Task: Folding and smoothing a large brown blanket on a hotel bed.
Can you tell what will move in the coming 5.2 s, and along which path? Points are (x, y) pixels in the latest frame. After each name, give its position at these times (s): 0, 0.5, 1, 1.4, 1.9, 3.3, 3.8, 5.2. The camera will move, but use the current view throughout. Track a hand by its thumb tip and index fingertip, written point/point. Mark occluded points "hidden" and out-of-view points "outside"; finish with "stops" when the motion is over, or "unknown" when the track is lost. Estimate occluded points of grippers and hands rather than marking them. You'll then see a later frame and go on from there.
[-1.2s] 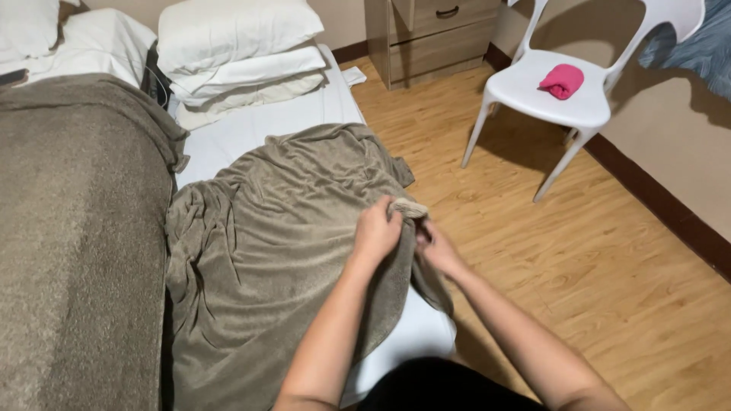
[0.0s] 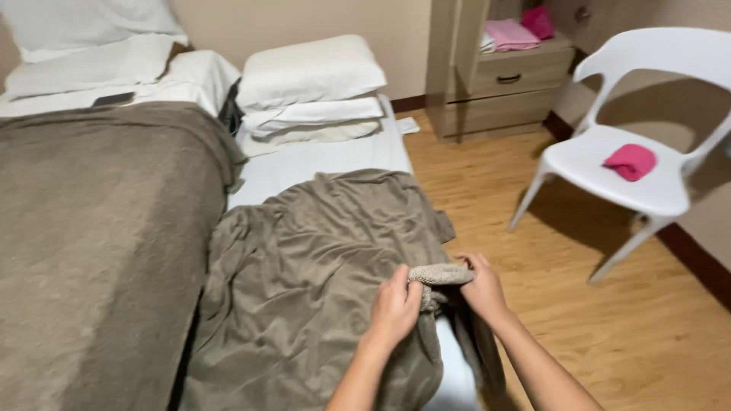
brown fleece blanket: (331, 285) (283, 249) (267, 212) (300, 190) (289, 178) (285, 169) (303, 150) (299, 122)
left hand: (414, 276)/(408, 275) (366, 280)/(368, 270) (328, 142)/(329, 117) (423, 37)/outside (429, 9)/(430, 5) (385, 41)/(353, 24) (384, 3)/outside outside
right hand: (461, 272)/(457, 254) (431, 240)/(428, 235) (496, 225)/(487, 210) (526, 86)/(511, 88) (459, 87)/(436, 73) (409, 20)/outside (424, 146)/(406, 112) (473, 60)/(446, 33)

